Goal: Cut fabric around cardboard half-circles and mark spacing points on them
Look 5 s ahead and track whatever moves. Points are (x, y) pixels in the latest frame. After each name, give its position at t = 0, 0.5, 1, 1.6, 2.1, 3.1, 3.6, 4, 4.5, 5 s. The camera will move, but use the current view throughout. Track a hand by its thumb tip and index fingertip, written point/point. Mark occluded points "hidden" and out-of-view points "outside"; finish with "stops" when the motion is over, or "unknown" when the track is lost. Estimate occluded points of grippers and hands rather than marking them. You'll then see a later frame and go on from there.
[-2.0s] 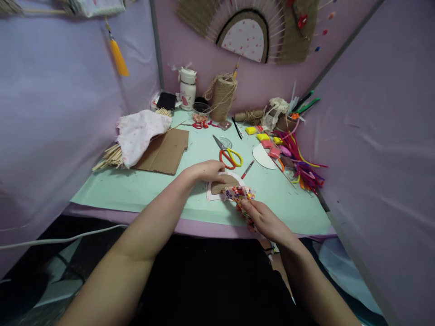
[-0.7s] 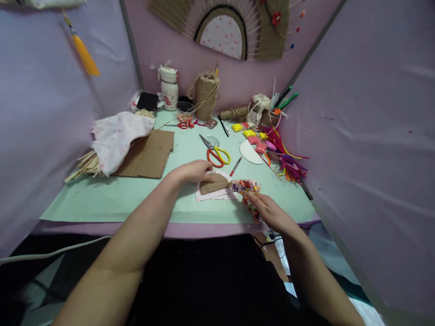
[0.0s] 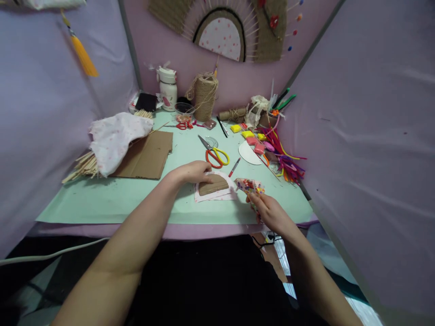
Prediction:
floral-patterned hot glue gun: (253, 189) (270, 184) (289, 189) stops
cardboard half-circle with folded fabric edge: (213, 185) (220, 174) (230, 157) (234, 159) (235, 160) (231, 162) (230, 161) (228, 162) (233, 167) (237, 171)
left hand: (213, 181)/(209, 178) (219, 171)/(219, 166) (229, 156)/(230, 148) (238, 162)/(235, 150) (238, 161)/(235, 151) (236, 162)/(231, 152) (235, 162)/(230, 153) (233, 162)/(228, 154) (238, 167)/(234, 159) (241, 171)/(236, 164)
right hand: (249, 192)/(247, 203) (269, 190)/(273, 183) (248, 152)/(234, 150) (247, 149)/(235, 155) (256, 151)/(237, 151) (244, 162)/(240, 171) (246, 161)/(239, 173) (237, 169)/(238, 179) (243, 164)/(240, 170) (248, 160)/(244, 167)

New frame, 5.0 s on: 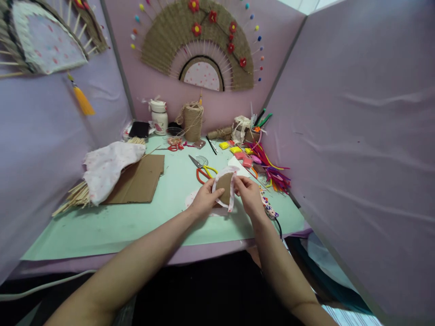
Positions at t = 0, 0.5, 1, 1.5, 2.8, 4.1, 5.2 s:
cardboard half-circle with folded fabric edge: (225, 188) (227, 191) (223, 179) (216, 170) stops
left hand: (228, 188)/(224, 181) (229, 193)/(228, 184) (219, 177)/(215, 169) (218, 177)/(216, 179) (211, 172)/(210, 178) (213, 173)/(211, 178) (208, 170)/(211, 176)
right hand: (234, 177)/(232, 184) (236, 176)/(238, 185) (229, 181)/(231, 184) (221, 176)/(222, 177) (228, 173)/(225, 178) (224, 177)/(223, 180) (228, 175)/(226, 179)

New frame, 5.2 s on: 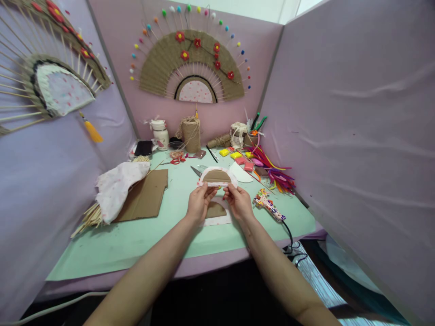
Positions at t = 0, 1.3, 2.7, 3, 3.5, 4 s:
cardboard half-circle with folded fabric edge: (217, 177) (215, 180) (219, 177) (211, 182) (172, 169) (174, 171)
left hand: (208, 180)/(212, 184) (217, 185)/(216, 186) (197, 173)/(211, 179) (198, 172)/(207, 181) (171, 172)/(169, 169) (173, 173)/(171, 171)
right hand: (228, 182)/(227, 186) (225, 185)/(226, 192) (227, 184)/(227, 190) (222, 187)/(223, 195) (226, 176)/(224, 176) (199, 170)/(206, 168)

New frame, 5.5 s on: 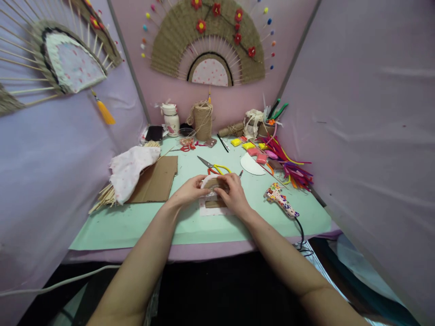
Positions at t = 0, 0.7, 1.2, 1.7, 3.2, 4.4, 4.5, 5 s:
cardboard half-circle with folded fabric edge: (213, 184) (217, 175) (219, 175) (219, 175) (211, 197) (216, 197) stops
clear plastic protractor: (216, 186) (218, 179) (219, 179) (219, 180) (214, 201) (221, 203) stops
left hand: (214, 193)/(217, 180) (213, 183)/(212, 171) (213, 184)/(214, 174) (214, 184)/(215, 175) (234, 221)/(222, 199) stops
right hand: (216, 188)/(216, 178) (226, 180)/(225, 178) (226, 179)/(226, 179) (226, 180)/(226, 180) (224, 204)/(216, 198) (240, 202)/(231, 200) stops

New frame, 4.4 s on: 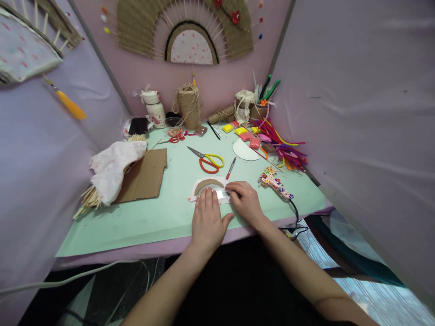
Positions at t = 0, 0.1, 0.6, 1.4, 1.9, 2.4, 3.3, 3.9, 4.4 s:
cardboard half-circle with folded fabric edge: (208, 187) (208, 187) (208, 187) (208, 188) (203, 188) (208, 189) (209, 183) (197, 167) (187, 166)
clear plastic protractor: (213, 194) (213, 194) (213, 193) (213, 193) (209, 191) (229, 173) (233, 172) stops
left hand: (231, 211)/(215, 191) (231, 210)/(215, 191) (231, 210)/(216, 190) (230, 210)/(216, 190) (227, 209)/(216, 188) (204, 200)/(204, 188) (209, 189)/(207, 171) (193, 169)/(191, 152) (181, 166)/(179, 152)
right hand: (234, 190)/(224, 189) (234, 190)/(224, 189) (235, 190)/(225, 188) (232, 190)/(224, 187) (219, 195)/(212, 189) (240, 177)/(234, 180) (245, 175)/(238, 177) stops

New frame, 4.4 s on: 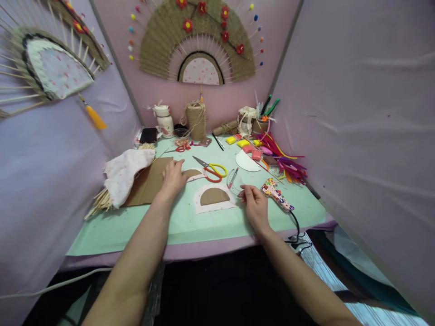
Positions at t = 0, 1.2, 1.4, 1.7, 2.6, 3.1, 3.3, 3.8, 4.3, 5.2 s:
clear plastic protractor: (235, 182) (234, 182) (233, 182) (218, 192) (217, 192) stops
left hand: (187, 174)/(185, 161) (217, 205)/(217, 187) (211, 192)/(211, 186) (212, 190)/(210, 185) (206, 190)/(205, 182) (208, 192)/(207, 186) (207, 194)/(208, 188) stops
right hand: (246, 186)/(240, 188) (246, 186)/(239, 187) (242, 188)/(236, 187) (230, 199)/(225, 192) (232, 196)/(229, 185) (232, 195)/(228, 187) (231, 196)/(226, 189) stops

